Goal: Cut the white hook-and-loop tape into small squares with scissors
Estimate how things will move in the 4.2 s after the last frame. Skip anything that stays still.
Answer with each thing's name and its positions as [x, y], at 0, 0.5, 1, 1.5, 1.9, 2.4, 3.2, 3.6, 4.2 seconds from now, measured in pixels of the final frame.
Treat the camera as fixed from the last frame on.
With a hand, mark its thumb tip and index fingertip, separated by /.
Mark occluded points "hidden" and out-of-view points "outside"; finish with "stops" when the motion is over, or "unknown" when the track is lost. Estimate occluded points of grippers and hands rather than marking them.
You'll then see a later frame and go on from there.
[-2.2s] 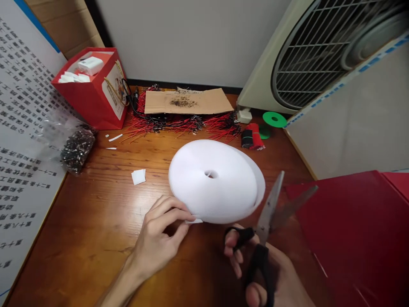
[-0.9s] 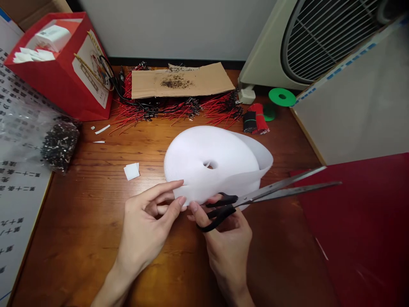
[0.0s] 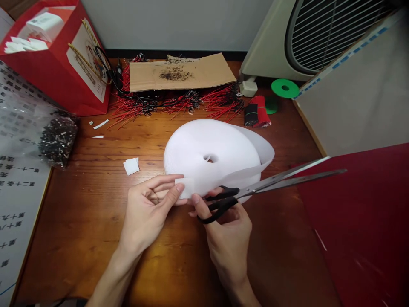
black-handled scissors: [248, 191] [227, 213] [196, 238] [193, 224] [194, 221] [192, 221] [190, 215] [189, 216] [190, 219]
small white tape square (template): [184, 188] [175, 184] [168, 182] [171, 187] [173, 184] stops
left hand: [192, 185]/[184, 178] [184, 182]/[175, 175] [176, 178]/[165, 169] [180, 182]/[162, 166] [183, 179]/[169, 172] [182, 178]/[171, 173] [181, 178]/[173, 173] [182, 177]/[173, 174] [184, 179]/[174, 176]
right hand: [193, 193]/[206, 195] [208, 241]/[205, 255] [185, 268]/[193, 277] [188, 251]/[191, 261] [189, 248]/[192, 261] [187, 247]/[188, 260] [185, 237]/[187, 257] [185, 236]/[189, 260] [185, 239]/[187, 260]

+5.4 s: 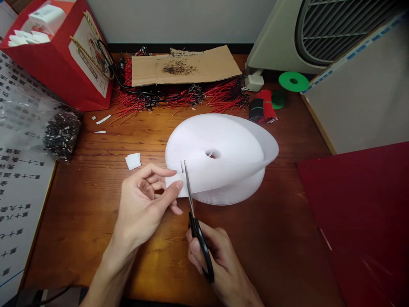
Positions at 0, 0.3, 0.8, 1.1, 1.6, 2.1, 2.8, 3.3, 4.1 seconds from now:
small white tape square (template): [176, 186] [178, 188] [179, 189] [179, 190] [182, 194] [182, 195] [180, 197] [181, 201] [178, 195]
left hand: [188, 182]/[176, 178] [190, 186]/[178, 181] [190, 188]/[178, 183] [192, 188]/[179, 184] [195, 194]/[182, 187] [195, 195]/[182, 189] [192, 198]/[182, 189] [192, 202]/[183, 194] [189, 193]/[179, 188]
right hand: [186, 239]/[188, 255] [188, 236]/[188, 251] [187, 236]/[187, 251] [188, 236]/[192, 254] [194, 241]/[192, 249] [191, 243]/[190, 252] [195, 248]/[190, 253] [196, 252]/[187, 251] [184, 236]/[187, 249]

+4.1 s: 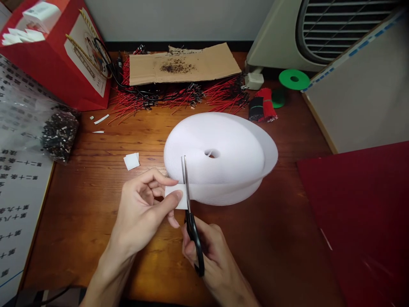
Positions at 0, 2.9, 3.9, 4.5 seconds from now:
black-handled scissors: [189, 210] [247, 212] [238, 165] [204, 141]
small white tape square (template): [176, 196] [183, 200] [192, 212] [177, 167]
left hand: [187, 194]/[177, 189] [184, 195]/[189, 186] [194, 196]/[194, 188] [175, 166]/[167, 153]
right hand: [182, 237]/[186, 250] [267, 259]/[235, 254] [210, 197]/[231, 195] [183, 163]/[203, 155]

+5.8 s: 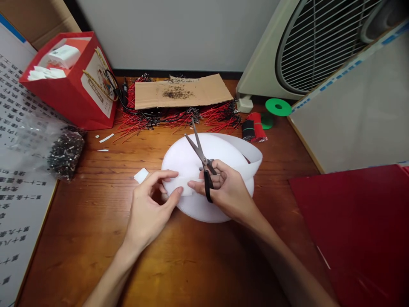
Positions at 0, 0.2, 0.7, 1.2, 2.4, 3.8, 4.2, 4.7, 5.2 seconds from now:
black-handled scissors: [204, 163] [205, 164] [204, 163] [205, 162] [193, 134] [333, 181] [309, 205] [243, 236] [201, 255]
roll of white hook-and-loop tape: [207, 174] [207, 174] [207, 174] [208, 174] [206, 179] [219, 188] stops
small white tape square (template): [173, 186] [184, 187] [183, 187] [185, 187] [183, 239] [97, 235] [170, 217] [169, 199] [175, 202]
left hand: [181, 187]/[178, 177] [181, 184]/[176, 176] [185, 194]/[188, 177] [191, 198]/[184, 169] [185, 235]/[185, 238] [109, 230]/[103, 227] [180, 215]/[176, 216] [180, 196]/[170, 193] [183, 202]/[176, 188]
right hand: [183, 186]/[203, 175] [185, 187]/[204, 177] [186, 189]/[206, 177] [185, 187]/[205, 177] [195, 157]/[203, 144] [308, 192]/[288, 196] [310, 215]/[282, 248] unknown

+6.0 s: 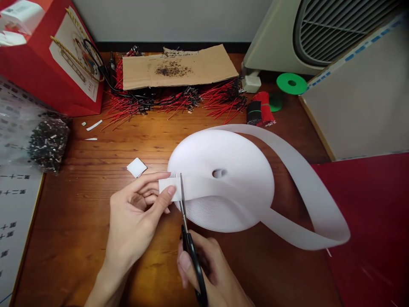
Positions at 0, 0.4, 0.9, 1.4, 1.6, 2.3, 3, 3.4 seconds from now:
black-handled scissors: [186, 229] [184, 223] [183, 224] [183, 224] [182, 224] [183, 222] [184, 218] [182, 217]
right hand: [179, 252]/[177, 259] [177, 247]/[174, 253] [178, 242]/[174, 260] [174, 243]/[187, 266] [172, 245]/[182, 264] [174, 243]/[187, 265] [175, 238]/[188, 262] [173, 237]/[185, 260]

